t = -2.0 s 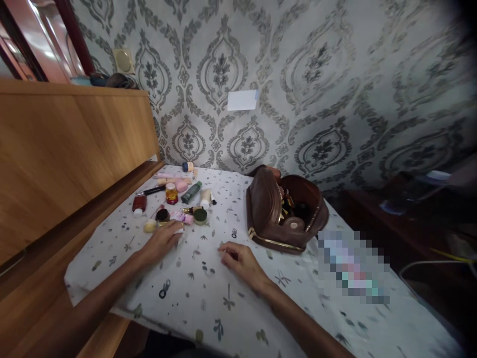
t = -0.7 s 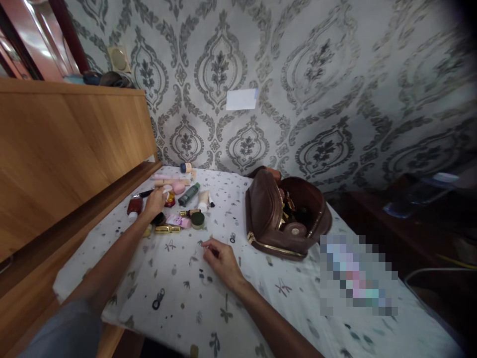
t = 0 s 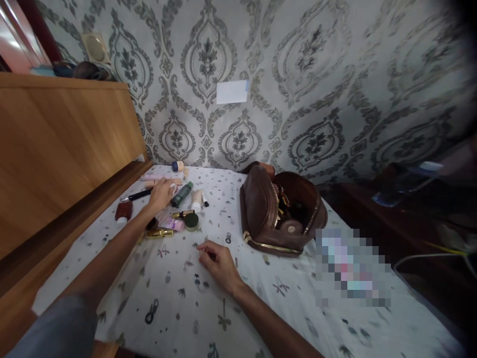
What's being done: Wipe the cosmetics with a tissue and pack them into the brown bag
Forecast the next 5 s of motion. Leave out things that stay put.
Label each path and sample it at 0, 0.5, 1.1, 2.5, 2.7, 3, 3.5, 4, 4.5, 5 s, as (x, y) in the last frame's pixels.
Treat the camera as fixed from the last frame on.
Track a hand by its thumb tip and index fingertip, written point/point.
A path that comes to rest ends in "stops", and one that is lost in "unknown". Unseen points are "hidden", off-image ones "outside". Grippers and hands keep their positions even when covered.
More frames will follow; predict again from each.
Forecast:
white tissue: (172, 186) hidden hidden (184, 172) (182, 184) (168, 230) (119, 243) (127, 236) (117, 224) (104, 223)
shiny gold cosmetic tube: (160, 233) (160, 233) (160, 233) (160, 233) (160, 233) (160, 233) (160, 233) (160, 233) (148, 246) (162, 232)
left hand: (172, 188)/(174, 186) (187, 174)/(186, 174) (182, 170)/(177, 164) (183, 174)/(187, 167) (186, 186)/(187, 182) (173, 226)/(173, 225) (128, 234)/(130, 236) (137, 234)/(133, 229) (125, 222)/(116, 221) (110, 220)/(106, 226)
right hand: (201, 254)/(195, 254) (202, 256)/(195, 253) (202, 257)/(194, 255) (201, 258)/(194, 252) (202, 258)/(194, 253) (202, 257)/(194, 255) (200, 257)/(193, 256) (191, 267)/(185, 268) (156, 257)/(153, 261) (170, 253)/(163, 250)

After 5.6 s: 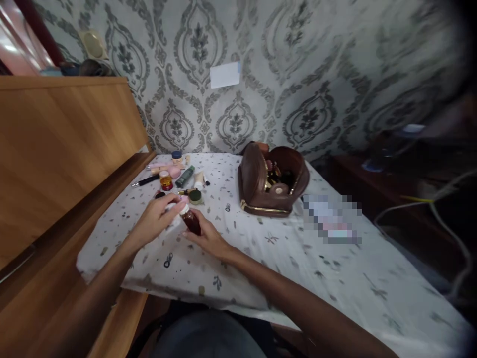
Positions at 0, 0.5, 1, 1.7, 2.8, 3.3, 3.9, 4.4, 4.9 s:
white tissue: (173, 205) (233, 212) (222, 197) (227, 203) (239, 231) (223, 208) (224, 204) (220, 208) (224, 210)
dark red bottle with white cap: (192, 221) (228, 223) (226, 214) (227, 222) (236, 212) (229, 221) (225, 225) (226, 217) (227, 225)
left hand: (184, 201)/(182, 206) (226, 221)/(239, 210) (224, 197)/(227, 194) (224, 204)/(227, 199) (235, 230)/(241, 223) (223, 208)/(223, 198) (226, 198)/(222, 205) (222, 201)/(217, 212) (223, 208)/(224, 203)
right hand: (181, 233)/(182, 211) (233, 205)/(224, 208) (234, 200)/(223, 208) (232, 203)/(226, 210) (243, 202)/(233, 205) (232, 204)/(231, 207) (227, 207)/(225, 210) (225, 214)/(229, 200) (229, 207)/(228, 210)

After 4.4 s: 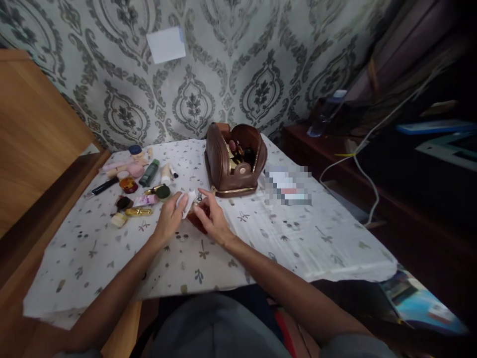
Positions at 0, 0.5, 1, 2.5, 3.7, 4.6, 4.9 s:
white tissue: (187, 202) (194, 202) (210, 221) (190, 204) (205, 218) (199, 206) (201, 212)
dark red bottle with white cap: (198, 209) (202, 215) (207, 201) (205, 211) (204, 199) (208, 208) (210, 203)
left hand: (188, 195)/(185, 207) (191, 201)/(192, 195) (207, 225)/(213, 214) (198, 195)/(193, 195) (201, 221)/(208, 203) (198, 212)/(198, 191) (210, 222)/(202, 196)
right hand: (193, 208)/(196, 192) (198, 198)/(198, 201) (207, 189)/(202, 196) (202, 192)/(200, 197) (207, 189)/(203, 193) (206, 196)/(204, 195) (212, 189)/(202, 196)

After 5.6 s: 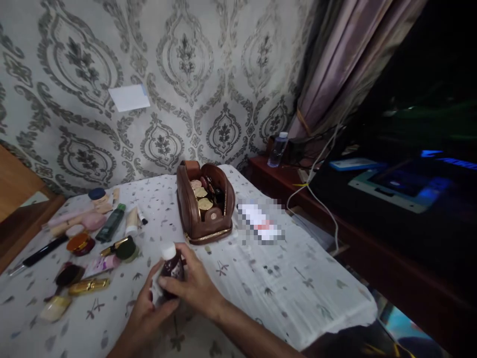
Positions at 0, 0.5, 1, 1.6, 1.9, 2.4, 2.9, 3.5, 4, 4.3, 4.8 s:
white tissue: (157, 289) (180, 260) (210, 238) (212, 243) (211, 243) (212, 246) (211, 247) (210, 245) (208, 243) stops
dark red bottle with white cap: (172, 270) (189, 244) (213, 195) (211, 210) hidden hidden hidden hidden hidden hidden hidden
left hand: (173, 290)/(166, 258) (188, 264)/(187, 233) (202, 250)/(214, 221) (199, 259)/(214, 225) (200, 258)/(214, 225) (200, 259)/(213, 226) (199, 260)/(213, 227) (197, 259)/(213, 227) stops
right hand: (158, 280)/(166, 254) (197, 241)/(194, 232) (215, 190)/(217, 188) (219, 205)/(218, 206) (219, 209)/(220, 207) (225, 217)/(221, 218) (223, 218)/(220, 218) (224, 218)/(219, 218) (219, 217)/(219, 218) (223, 221)/(221, 218) (217, 209)/(218, 209)

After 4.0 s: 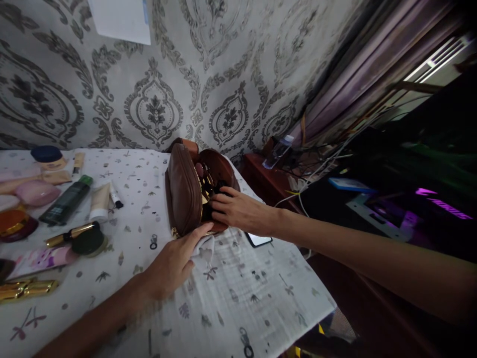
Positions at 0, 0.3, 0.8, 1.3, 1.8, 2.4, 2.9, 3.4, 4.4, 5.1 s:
white tissue: (203, 247) (204, 246) (203, 245) (203, 246) (203, 245) (202, 242) (193, 243) (130, 264) outside (118, 289)
small round black jar: (4, 270) (4, 270) (4, 270) (4, 270) (4, 270) (4, 270) (4, 270) (4, 270) hidden (128, 284)
left hand: (186, 261)/(213, 225) (186, 261)/(213, 224) (184, 262)/(212, 226) (185, 261)/(212, 226) (184, 262)/(212, 226) (187, 260)/(212, 226) (177, 262)/(201, 221) (113, 290)/(142, 245) (0, 262)/(11, 245) (116, 291)/(136, 259)
right hand: (219, 217)/(217, 218) (224, 223)/(221, 218) (220, 207)/(220, 207) (220, 203)/(222, 206) (222, 216)/(218, 218) (217, 217)/(219, 219) unknown

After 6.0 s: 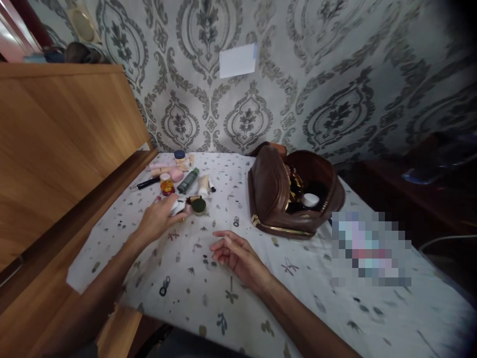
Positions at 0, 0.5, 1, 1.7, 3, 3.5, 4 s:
white tissue: (177, 207) (159, 197) (165, 173) (216, 233) (217, 237) (203, 242) (220, 242)
small round black jar: (179, 212) (160, 209) stops
small yellow jar with pale lid: (165, 177) (165, 177) (184, 197) (224, 239) (223, 236) (214, 248) (229, 237)
left hand: (185, 213)/(179, 204) (167, 199)/(159, 197) (172, 178)/(167, 174) (223, 241)/(225, 225) (229, 235)/(224, 231) (222, 225)/(215, 233) (227, 235)/(226, 238)
right hand: (224, 237)/(214, 235) (222, 238)/(213, 238) (224, 235)/(216, 237) (232, 232)/(220, 237) (220, 244)/(223, 227) (211, 262)/(212, 240) (220, 245)/(228, 231)

